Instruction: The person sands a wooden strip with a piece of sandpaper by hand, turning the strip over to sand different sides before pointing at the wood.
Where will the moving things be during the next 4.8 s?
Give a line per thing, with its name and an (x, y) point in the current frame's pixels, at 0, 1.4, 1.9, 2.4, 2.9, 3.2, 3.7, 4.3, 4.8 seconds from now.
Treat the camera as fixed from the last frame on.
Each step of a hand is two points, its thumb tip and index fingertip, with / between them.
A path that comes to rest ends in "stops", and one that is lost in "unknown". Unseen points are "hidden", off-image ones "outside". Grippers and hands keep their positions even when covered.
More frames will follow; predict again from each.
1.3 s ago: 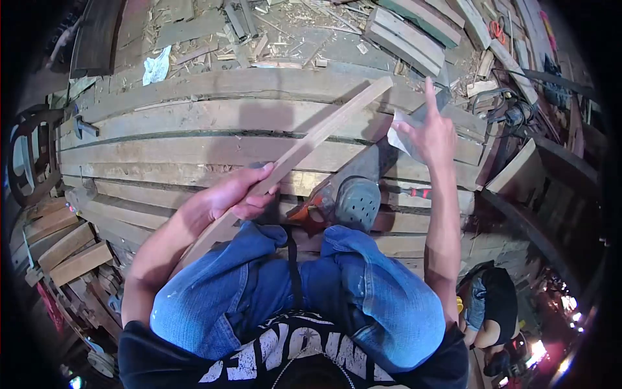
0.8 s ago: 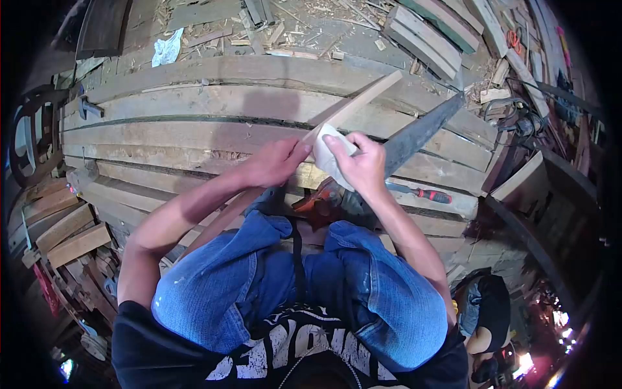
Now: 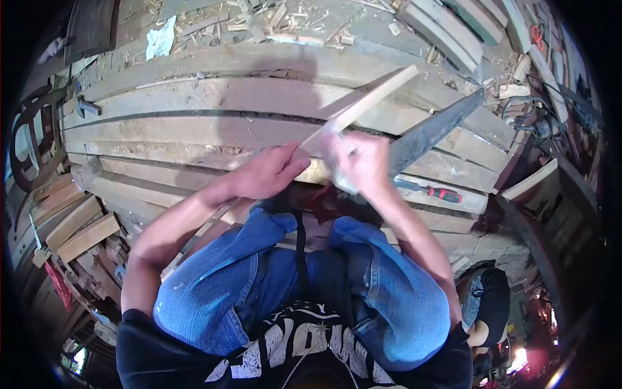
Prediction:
long wooden strip: (294, 158) (288, 179) (290, 177) (293, 177) (296, 177) stops
white piece of sandpaper: (333, 154) (337, 162) (337, 168) (394, 128) (405, 118) (406, 115) (411, 112) (390, 126) (401, 119)
left hand: (307, 162)/(297, 158) (309, 181)/(296, 174) (308, 179)/(294, 174) (308, 180)/(294, 177) (309, 181)/(299, 178) (310, 181)/(303, 176) (311, 183)/(300, 178) (309, 184)/(299, 174) (309, 182)/(298, 170)
right hand: (334, 136)/(334, 140) (340, 143)/(344, 155) (333, 152)/(341, 161) (391, 110)/(393, 124) (406, 99)/(406, 117) (405, 97)/(407, 109) (418, 100)/(419, 115) (396, 107)/(399, 120) (408, 101)/(408, 118)

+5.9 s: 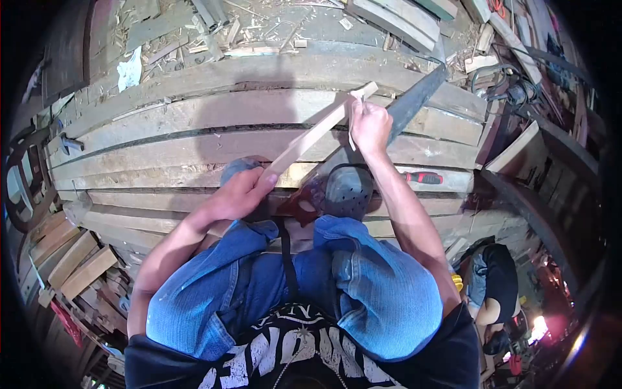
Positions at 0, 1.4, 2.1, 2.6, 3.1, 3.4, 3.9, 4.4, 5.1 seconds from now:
white piece of sandpaper: (353, 118) (314, 145) (301, 158) (325, 138) (327, 140) (310, 156) (320, 150) (327, 141) (312, 148)
right hand: (355, 95)/(358, 110) (316, 130)/(326, 141) (299, 150)/(308, 162) (322, 123)/(326, 137) (321, 122)/(323, 141) (302, 147)/(312, 159) (318, 134)/(321, 150) (322, 123)/(328, 142) (311, 136)/(321, 148)

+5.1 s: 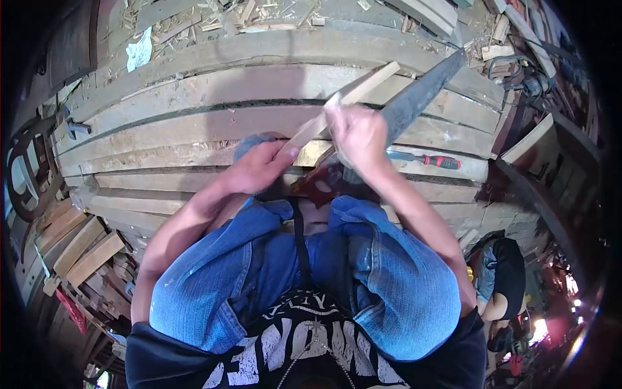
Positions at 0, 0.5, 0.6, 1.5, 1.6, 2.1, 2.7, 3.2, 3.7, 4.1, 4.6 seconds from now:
white piece of sandpaper: (333, 122) (365, 95) (331, 116) (368, 96) (393, 79) (397, 77) (393, 84) (388, 86) (362, 99) (333, 122) (338, 119)
right hand: (332, 109)/(342, 123) (364, 81)/(371, 99) (330, 104)/(343, 118) (367, 78)/(371, 94) (393, 62)/(395, 80) (397, 56)/(405, 74) (395, 61)/(402, 79) (392, 64)/(396, 80) (362, 86)/(367, 105) (344, 94)/(352, 109) (336, 102)/(342, 118)

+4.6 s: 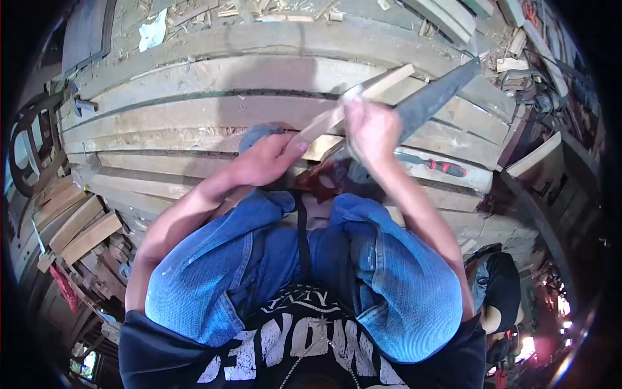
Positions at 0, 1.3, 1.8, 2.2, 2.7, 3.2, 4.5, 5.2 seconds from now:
long wooden strip: (290, 147) (289, 146) (289, 147) (289, 147) (291, 146) (290, 146) (274, 160) (254, 149)
white piece of sandpaper: (349, 115) (342, 116) (342, 113) (339, 113) (364, 107) (374, 103) (382, 91) (396, 87)
left hand: (306, 144)/(294, 156) (305, 144)/(294, 161) (306, 144)/(293, 162) (306, 143)/(293, 162) (303, 142)/(294, 161) (303, 147)/(293, 164) (261, 156)/(263, 189) (240, 173)/(238, 147)
right hand: (348, 98)/(353, 114) (340, 104)/(349, 117) (342, 99)/(350, 114) (347, 100)/(357, 116) (360, 89)/(367, 110) (374, 86)/(379, 103) (383, 74)/(390, 90) (403, 69)/(401, 88)

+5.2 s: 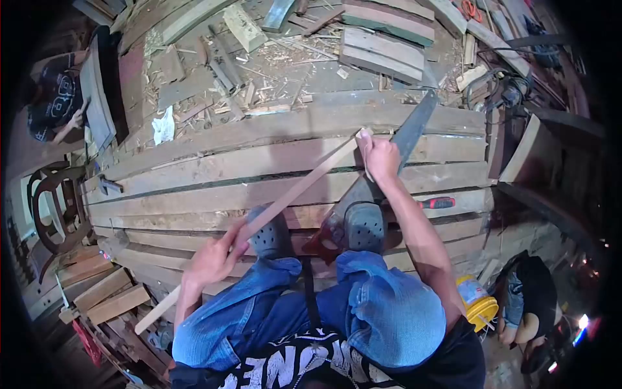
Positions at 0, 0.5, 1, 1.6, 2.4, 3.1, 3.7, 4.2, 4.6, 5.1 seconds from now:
long wooden strip: (256, 225) (255, 225) (255, 224) (252, 226) (255, 222) (249, 217) (248, 216) (245, 221) stops
white piece of sandpaper: (363, 149) (341, 166) (345, 158) (353, 151) (338, 151) (349, 129) (354, 128) (332, 140) (337, 136) (306, 161)
left hand: (247, 243)/(244, 225) (243, 245)/(244, 217) (245, 243)/(247, 217) (242, 242)/(244, 216) (244, 246)/(244, 218) (238, 240)/(237, 212) stops
right hand: (363, 132)/(369, 148) (339, 148)/(348, 161) (344, 143)/(357, 156) (352, 137)/(363, 151) (332, 134)/(347, 147) (350, 104)/(357, 121) (349, 105)/(356, 120) (328, 122)/(338, 137) (331, 117)/(338, 133) (299, 150)/(316, 163)

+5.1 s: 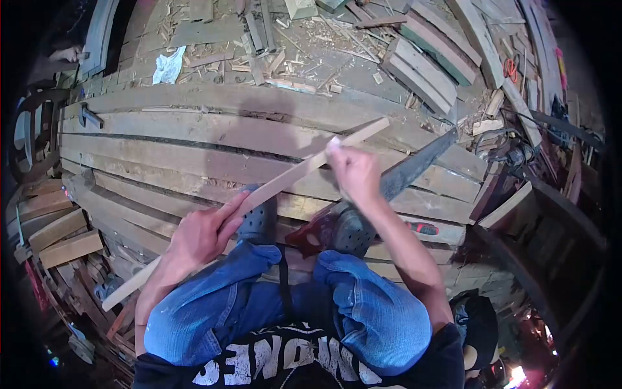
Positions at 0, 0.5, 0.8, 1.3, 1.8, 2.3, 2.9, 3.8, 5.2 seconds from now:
white piece of sandpaper: (332, 158) (348, 155) (330, 165) (347, 146) (341, 160) (344, 144) (309, 168) (311, 167) (341, 144)
right hand: (332, 145)/(340, 162) (350, 134)/(354, 151) (333, 144)/(339, 157) (346, 130)/(352, 148) (344, 138)/(352, 157) (332, 157)/(345, 131) (317, 179)/(306, 156) (325, 180)/(314, 164) (343, 155)/(334, 137)

